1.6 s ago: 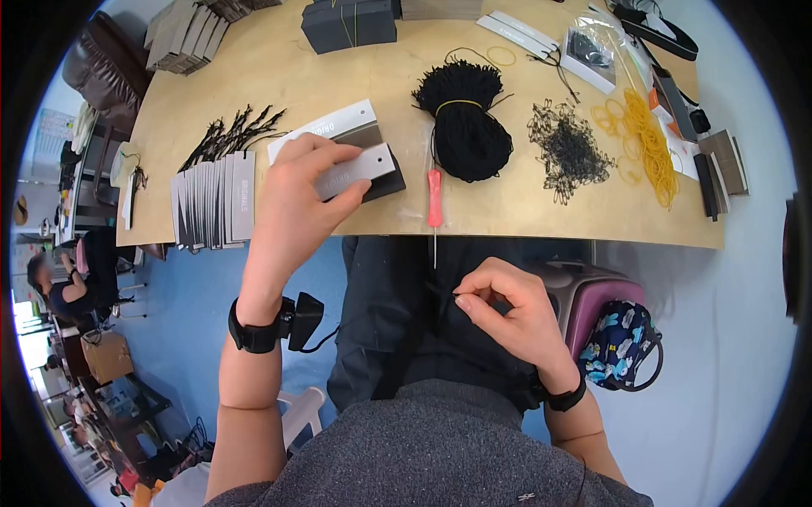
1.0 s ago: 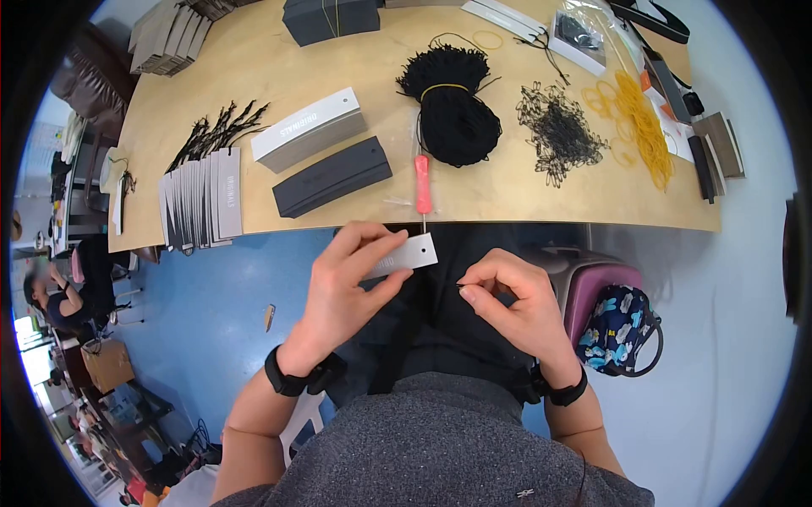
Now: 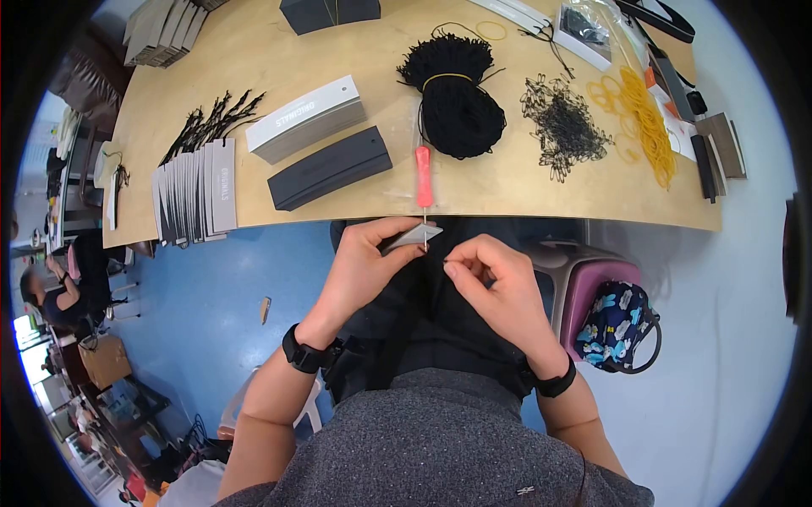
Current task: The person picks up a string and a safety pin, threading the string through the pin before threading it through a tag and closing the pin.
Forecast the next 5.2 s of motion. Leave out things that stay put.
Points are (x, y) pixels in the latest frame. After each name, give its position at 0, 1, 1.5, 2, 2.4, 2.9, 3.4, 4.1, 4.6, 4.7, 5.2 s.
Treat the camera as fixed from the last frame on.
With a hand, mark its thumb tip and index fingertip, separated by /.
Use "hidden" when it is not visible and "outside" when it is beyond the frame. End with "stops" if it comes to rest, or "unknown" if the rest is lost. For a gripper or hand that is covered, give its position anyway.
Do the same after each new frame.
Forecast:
light grey paper tag: (409, 238) (395, 288) (395, 288) (390, 288) (389, 303) (230, 215) (222, 182) stops
black string loop: (440, 261) (435, 273) (437, 282) (419, 285) (458, 265) (229, 119) (241, 111) stops
black string loop: hidden hidden hidden hidden hidden hidden hidden hidden hidden (474, 156) (444, 204)
left hand: (422, 250)/(426, 227) (405, 294)/(419, 276) (401, 299)/(416, 281) (404, 288)/(414, 266) (404, 302)/(415, 265) (209, 195)/(197, 144) (196, 179)/(182, 145) (438, 232)/(456, 217) (450, 216)/(469, 211) (444, 209)/(464, 205) (439, 173)/(464, 184)
right hand: (450, 270)/(453, 263) (448, 274)/(434, 264) (456, 263)/(446, 276) (430, 299)/(428, 289) (504, 244)/(502, 249) (461, 285)/(443, 266) (485, 175)/(493, 162) (486, 161)/(492, 155) (482, 154)/(489, 146) (482, 162)/(490, 156) (435, 307)/(443, 303)

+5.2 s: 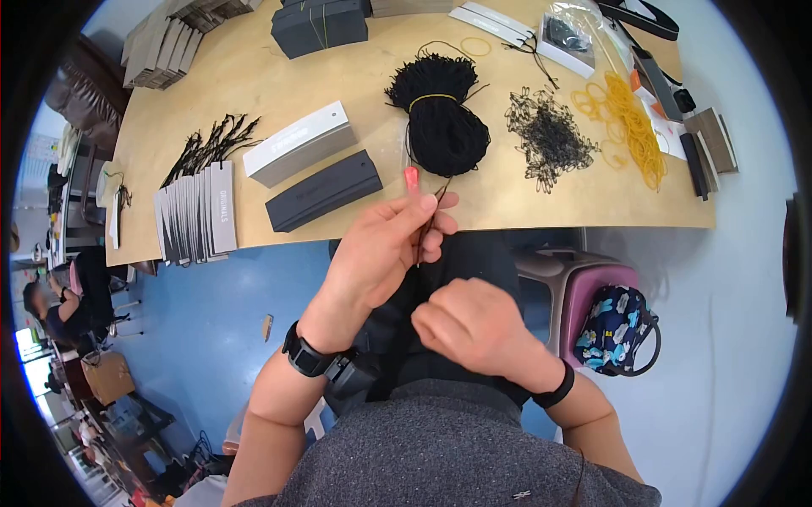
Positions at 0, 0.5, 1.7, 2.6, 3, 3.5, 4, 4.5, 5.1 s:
black string loop: (431, 222) (449, 257) (440, 269) (444, 261) (441, 260) (443, 269) (432, 263) (443, 269) (441, 286)
small black safety pin: hidden hidden (529, 211) (458, 261) (447, 263) (446, 268) (440, 267) (448, 266) hidden
left hand: (425, 193)/(451, 201) (436, 255)/(452, 258) (437, 271)/(439, 270) (436, 262)/(441, 260) (434, 264)/(438, 261) (435, 266)/(441, 265) (413, 270)/(428, 263) (430, 271)/(433, 263) (429, 277)/(441, 286)
right hand: (427, 320)/(434, 316) (474, 243)/(476, 225) (532, 215)/(535, 210) (467, 248)/(459, 266) (456, 253)/(449, 275) (459, 272)/(463, 258) (452, 268)/(461, 265) (455, 281)/(460, 267) (456, 289)/(453, 277)

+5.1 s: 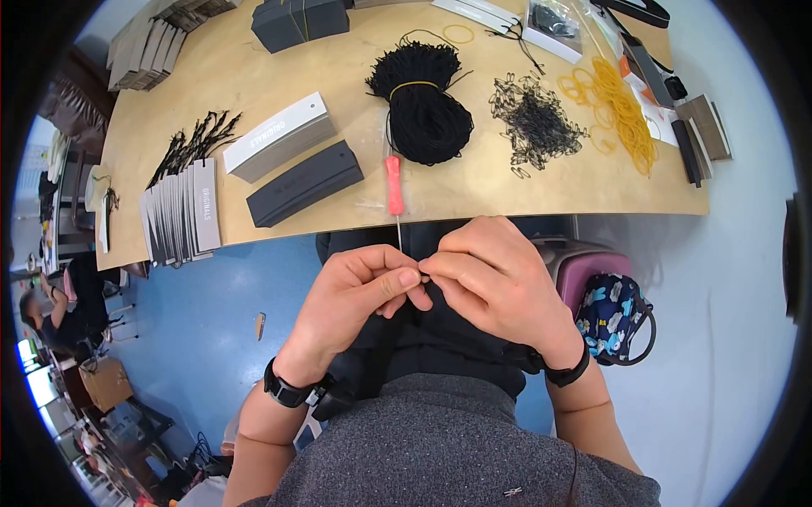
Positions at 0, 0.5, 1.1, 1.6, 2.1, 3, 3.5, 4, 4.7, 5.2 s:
light grey paper tag: (275, 129) (275, 129) (275, 129) (275, 129) (275, 129) (275, 129) (279, 122) (307, 160) (376, 265) (383, 268)
black string loop: (424, 276) (418, 267) (412, 261) (418, 262) (422, 262) (444, 213) (420, 252) (414, 279) (425, 291) (408, 296)
small black safety pin: hidden hidden hidden hidden (429, 260) (496, 198) (473, 212) hidden hidden hidden
left hand: (411, 268)/(424, 277) (408, 272)/(410, 266) (401, 263)/(409, 259) (408, 267)/(414, 257) (405, 262)/(417, 258) (386, 241)/(385, 234) (309, 145)/(303, 104) (308, 171)/(299, 137) (379, 278)/(376, 243) (394, 277)/(395, 257)
right hand: (439, 280)/(436, 267) (430, 276)/(433, 263) (423, 269)/(430, 257) (430, 268)/(435, 258) (438, 269)/(441, 260) (508, 208)/(513, 194) (431, 259)/(432, 255) (431, 280)/(422, 271) (440, 296)/(436, 287) (427, 302)/(423, 293)

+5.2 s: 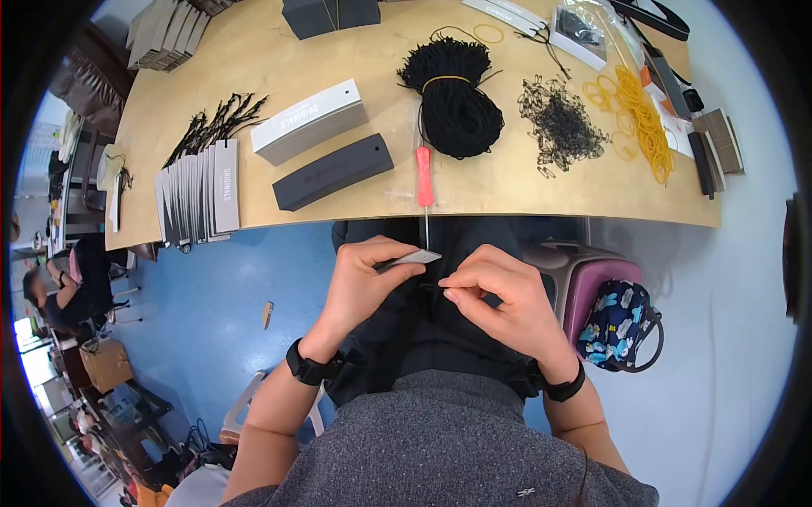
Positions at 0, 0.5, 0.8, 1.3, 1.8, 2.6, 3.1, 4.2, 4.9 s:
light grey paper tag: (405, 260) (410, 256) (411, 235) (400, 278) (399, 289) (392, 281) (348, 279) (240, 181) (240, 181)
black string loop: (434, 286) (434, 282) (432, 257) (430, 273) (429, 281) (438, 280) (387, 222) (252, 112) (252, 112)
left hand: (417, 269)/(419, 248) (422, 268)/(422, 255) (423, 246)/(429, 231) (414, 281)/(423, 269) (407, 292)/(420, 279) (408, 282)/(418, 262) (340, 268)/(345, 217) (414, 235)/(432, 220) (435, 173)/(467, 186)
right hand: (453, 294)/(450, 284) (450, 290)/(450, 280) (445, 268)/(447, 260) (434, 287)/(437, 283) (439, 264)/(437, 256) (440, 289)/(446, 283) (480, 251)/(464, 247) (484, 154)/(491, 147) (445, 271)/(451, 265)

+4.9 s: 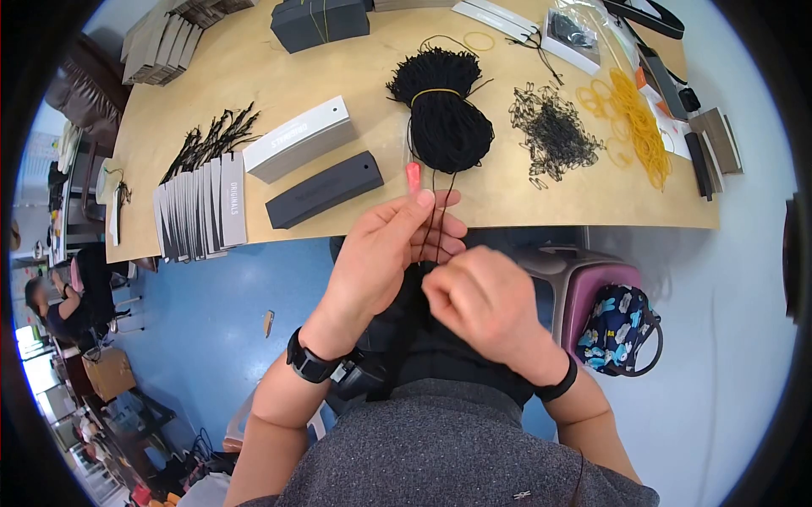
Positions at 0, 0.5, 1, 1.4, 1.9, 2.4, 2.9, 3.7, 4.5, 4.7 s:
black string loop: (439, 218) (455, 248) (445, 262) (443, 258) (453, 272) (447, 264) (444, 251) (442, 262) (444, 274) (444, 278)
small black safety pin: hidden hidden hidden hidden hidden (541, 184) (463, 245) (445, 261) (446, 273) (447, 277)
left hand: (423, 192)/(456, 201) (440, 246)/(456, 254) (425, 254)/(444, 264) (426, 248)/(453, 259) (442, 267)/(450, 274) (441, 265)/(442, 260) (435, 253)/(439, 248) (434, 266)/(440, 259) (432, 275)/(437, 262) (437, 282)/(443, 274)
right hand: (435, 287)/(441, 283) (472, 261)/(474, 239) (465, 271)/(466, 268) (457, 278)/(463, 265) (455, 282)/(468, 271) (552, 190)/(557, 189) (477, 245)/(469, 260) (458, 268)/(459, 250) (453, 281)/(466, 270) (450, 287)/(462, 275)

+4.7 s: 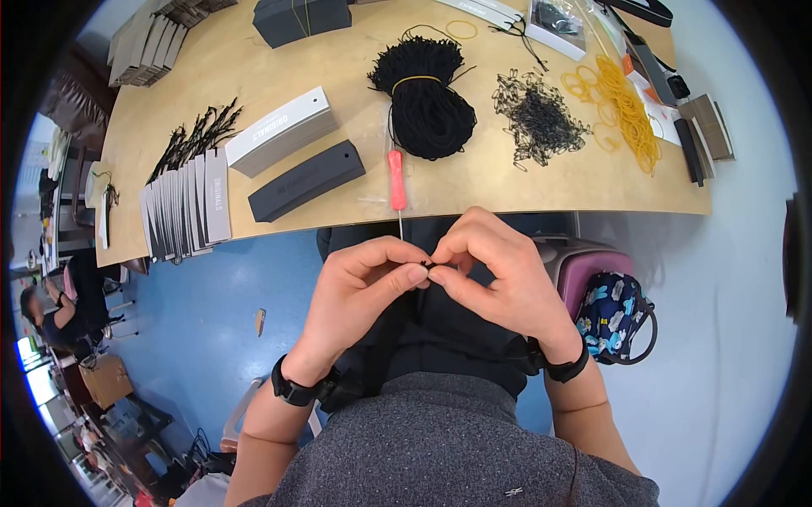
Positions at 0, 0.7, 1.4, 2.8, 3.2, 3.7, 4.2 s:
light grey paper tag: (277, 124) (277, 124) (277, 124) (277, 124) (277, 124) (281, 116) (315, 165)
black string loop: (428, 265) (419, 275) (421, 252) (408, 248) (394, 212) (403, 225) (418, 268)
left hand: (420, 270)/(427, 262) (414, 267)/(426, 270) (414, 255)/(417, 248) (391, 244)/(394, 237) (369, 199)/(371, 197) (294, 113)/(288, 85) (313, 175)/(307, 144)
right hand: (434, 274)/(445, 261) (440, 281)/(435, 265) (435, 261)/(441, 247) (423, 263)/(417, 212) (423, 231)/(423, 202) (420, 254)/(423, 255) (426, 271)/(431, 267)

